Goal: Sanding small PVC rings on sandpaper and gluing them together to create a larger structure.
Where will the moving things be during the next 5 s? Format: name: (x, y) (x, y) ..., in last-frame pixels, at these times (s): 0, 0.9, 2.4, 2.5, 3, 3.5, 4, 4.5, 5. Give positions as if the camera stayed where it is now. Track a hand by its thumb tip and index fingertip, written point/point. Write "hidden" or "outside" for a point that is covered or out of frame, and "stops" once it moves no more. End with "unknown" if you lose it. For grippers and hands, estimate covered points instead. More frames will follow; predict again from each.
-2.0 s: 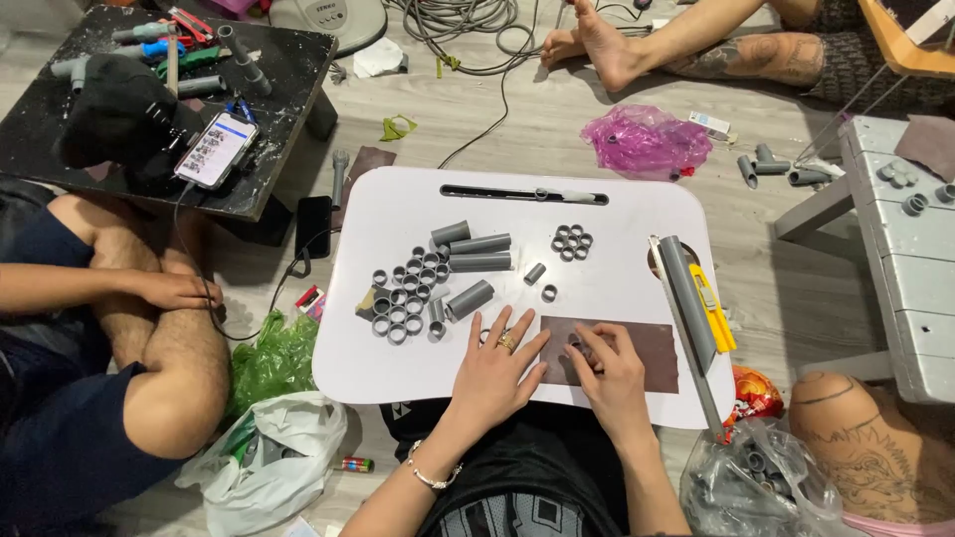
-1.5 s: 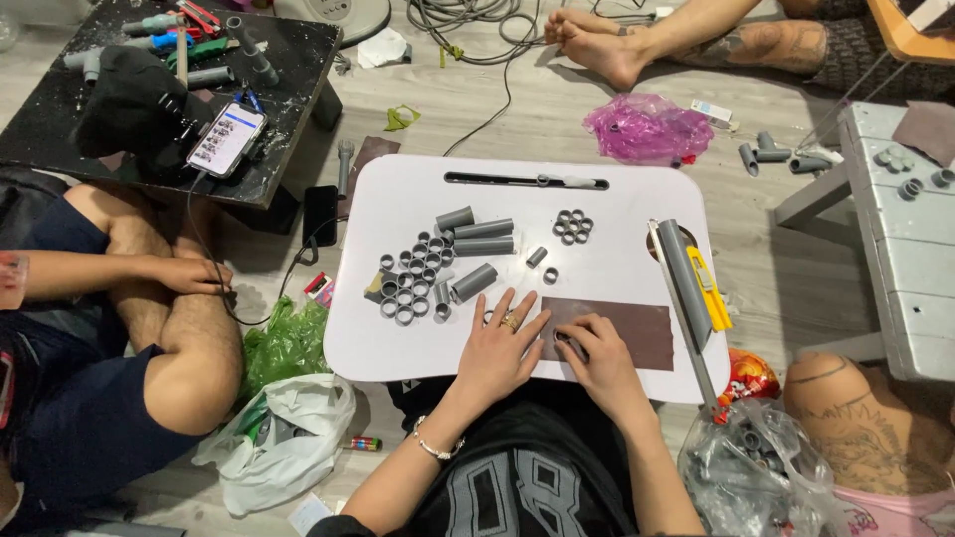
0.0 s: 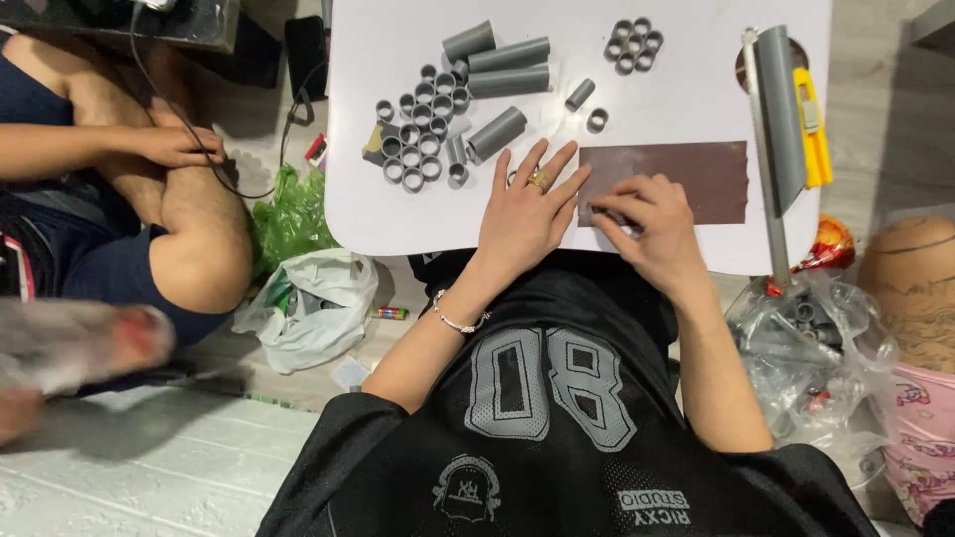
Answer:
small grey PVC ring: (595, 210) (587, 211) (602, 206) (602, 204) (575, 192) (562, 203) stops
small cluster of grey PVC rings: (518, 179) (518, 179) (526, 196) (526, 196) (545, 203) (540, 196) stops
left hand: (574, 197)/(588, 168) (576, 197)/(589, 166) (550, 214)/(529, 164) (543, 214)/(528, 166) (538, 219)/(558, 172) (547, 212)/(531, 184) (539, 213)/(536, 185) stops
right hand: (592, 217)/(592, 206) (583, 216)/(584, 205) (602, 211)/(601, 191) (602, 211)/(602, 188) (582, 201)/(575, 175) (561, 207)/(557, 188) (569, 205)/(565, 194) (562, 207)/(565, 199) (564, 211)/(566, 200)

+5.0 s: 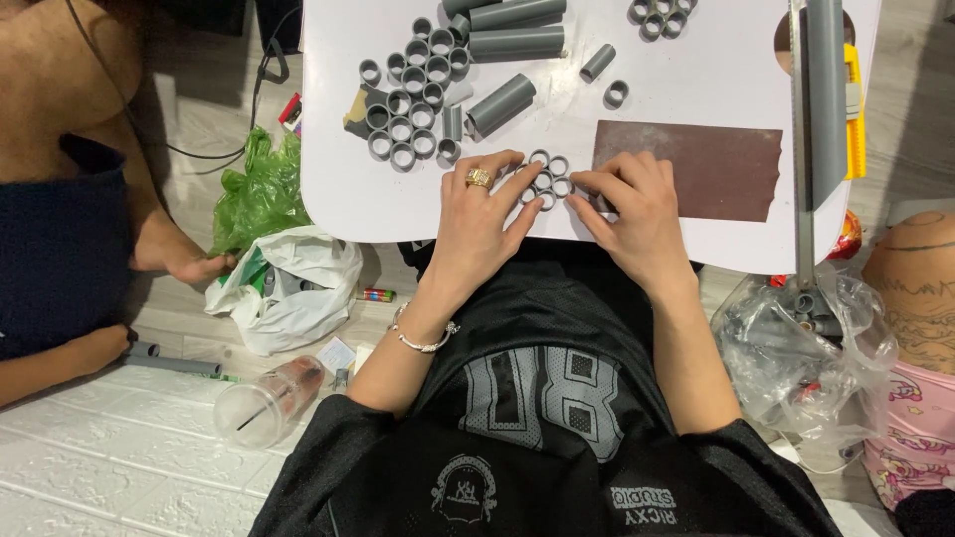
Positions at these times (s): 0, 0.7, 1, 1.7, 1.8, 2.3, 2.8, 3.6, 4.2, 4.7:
small grey PVC ring: (561, 186) (560, 187) (561, 189) (558, 196) (558, 198) (560, 195) (588, 197) (614, 187) (611, 183) (615, 164)
small cluster of grey PVC rings: (542, 180) (541, 177) (542, 178) (538, 191) (537, 192) (539, 192) (548, 201) hidden hidden hidden
left hand: (541, 198)/(542, 167) (548, 197)/(549, 168) (552, 201)/(550, 170) (549, 207)/(553, 187) (551, 206)/(553, 188) (552, 204)/(553, 184) (575, 208)/(584, 190) (600, 191)/(614, 171) (587, 189)/(605, 157) (588, 188)/(603, 156)
right hand: (569, 193)/(572, 181) (564, 194)/(571, 181) (566, 193)/(570, 183) (565, 199)/(562, 188) (564, 200)/(560, 191) (566, 202)/(566, 187) (595, 203)/(597, 186) (624, 196)/(626, 193) (611, 187)/(613, 177) (607, 168)/(613, 157)

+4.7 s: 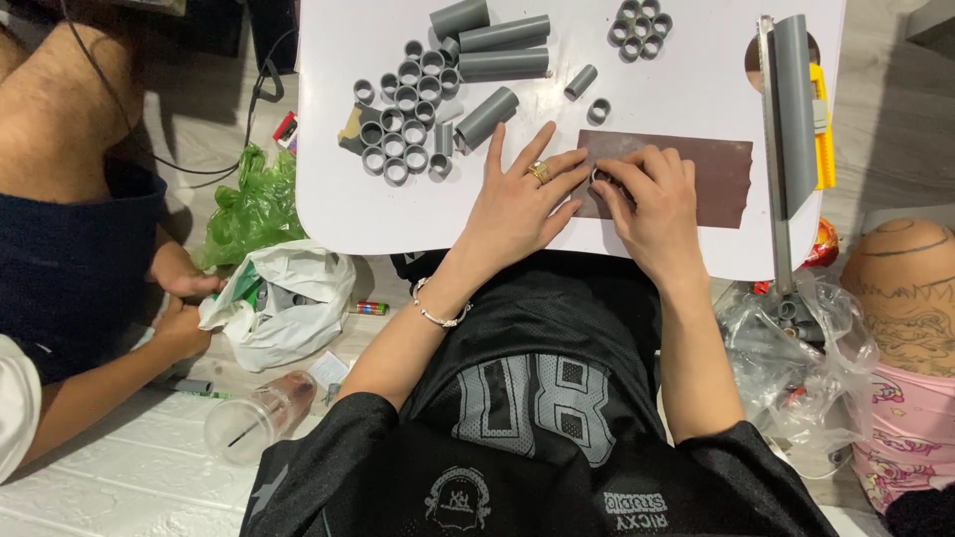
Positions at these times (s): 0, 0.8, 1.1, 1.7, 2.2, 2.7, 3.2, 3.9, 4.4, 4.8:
small grey PVC ring: (600, 176) (616, 169) (617, 169) (617, 169) (614, 178) (605, 185) (620, 169) (621, 164) (607, 180) (603, 183)
right hand: (593, 180)/(598, 169) (604, 168)/(616, 162) (602, 171)/(619, 163) (601, 174)/(618, 167) (599, 179)/(615, 171) (592, 187)/(609, 180) (607, 171)/(622, 165) (610, 163)/(625, 158) (595, 182)/(610, 176) (592, 186)/(604, 180)

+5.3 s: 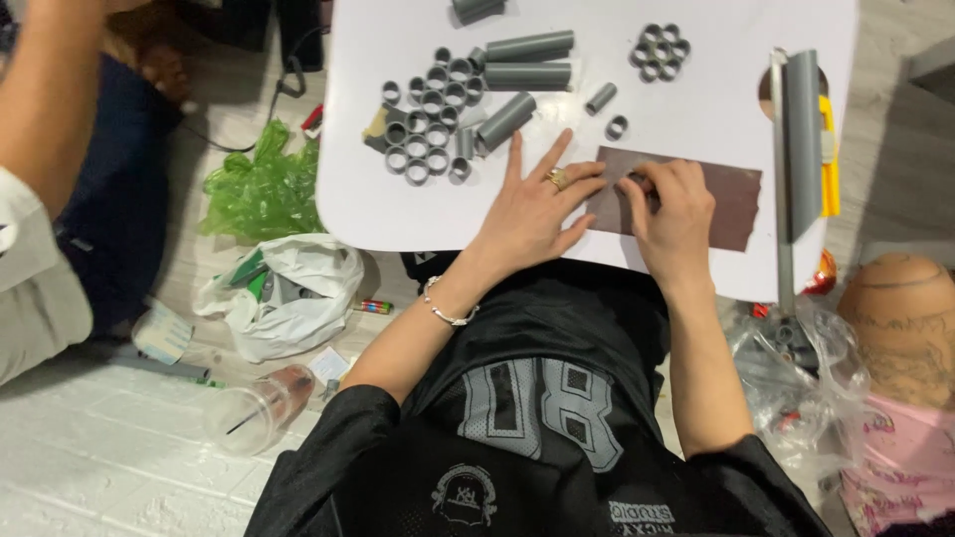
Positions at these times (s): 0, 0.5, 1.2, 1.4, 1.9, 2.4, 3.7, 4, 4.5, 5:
small grey PVC ring: (634, 180) (633, 180) (620, 195) (631, 182) (626, 191) (633, 182) (620, 183) (627, 180) (618, 192) (623, 193)
right hand: (620, 181)/(635, 176) (625, 186)/(633, 172) (612, 202)/(622, 189) (624, 187)/(634, 175) (618, 196)/(630, 183) (625, 187)/(634, 175) (614, 188)/(624, 180) (620, 184)/(629, 175) (604, 193)/(617, 189) (619, 202)/(631, 187)

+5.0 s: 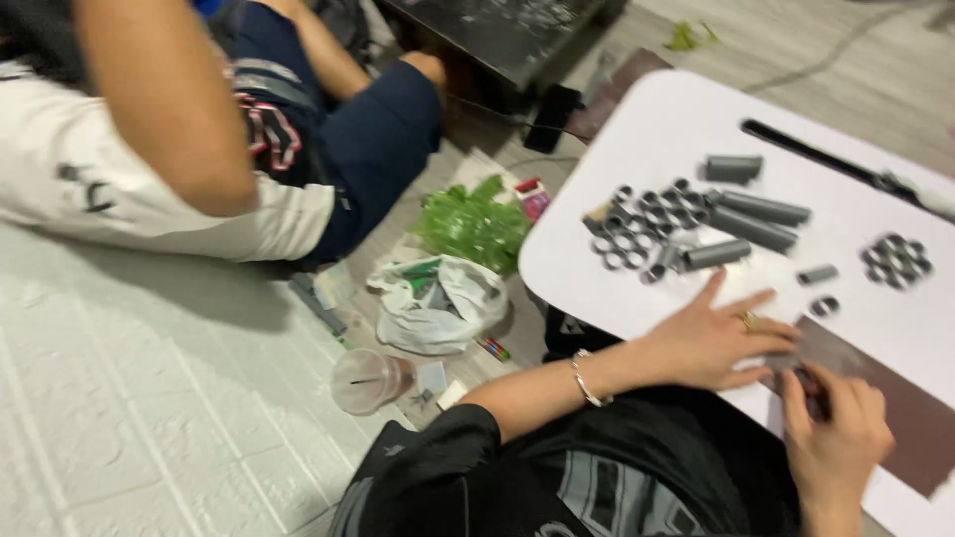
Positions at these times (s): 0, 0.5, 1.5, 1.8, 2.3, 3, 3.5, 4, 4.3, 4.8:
small grey PVC ring: (798, 371) (791, 359) (802, 374) (790, 377) (781, 378) (780, 379) (779, 382) (826, 402) (813, 385) (746, 361)
left hand: (765, 373)/(787, 344) (753, 365)/(776, 337) (738, 376)/(770, 353) (738, 378)/(769, 357) (742, 380)/(768, 359) (710, 369)/(735, 327) (716, 382)/(717, 343) (718, 382)/(728, 343) (716, 371)/(736, 338) (709, 353)/(721, 321)
right hand: (790, 377)/(810, 370) (796, 362)/(813, 351) (786, 374)/(798, 368) (783, 377)/(797, 377) (774, 382)/(785, 374) (782, 389)/(790, 368) (770, 385)/(789, 380) (830, 412)/(826, 392) (816, 397)/(825, 379) (746, 366)/(752, 351)

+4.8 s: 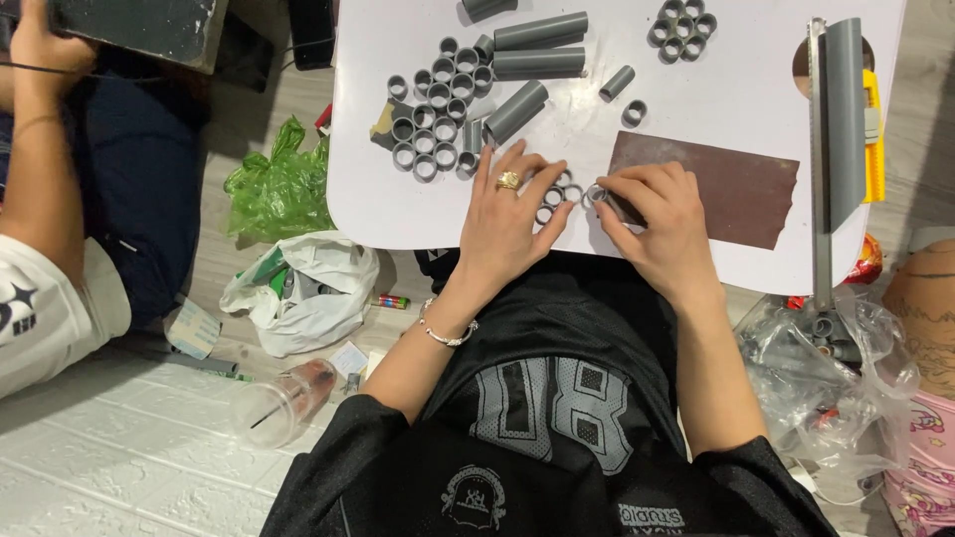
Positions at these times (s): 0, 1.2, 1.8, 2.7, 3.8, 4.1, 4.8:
small grey PVC ring: (595, 194) (580, 207) (584, 200) (575, 205) (581, 186) stops
left hand: (566, 202)/(561, 163) (551, 183)/(558, 170) (554, 183)/(558, 170) (555, 182)/(558, 166) (544, 201)/(569, 173) (555, 197)/(554, 169) (575, 215)/(575, 180)
right hand: (599, 198)/(597, 180) (582, 210)/(579, 205) (588, 202)/(586, 192) (582, 209)/(589, 198) outside unknown

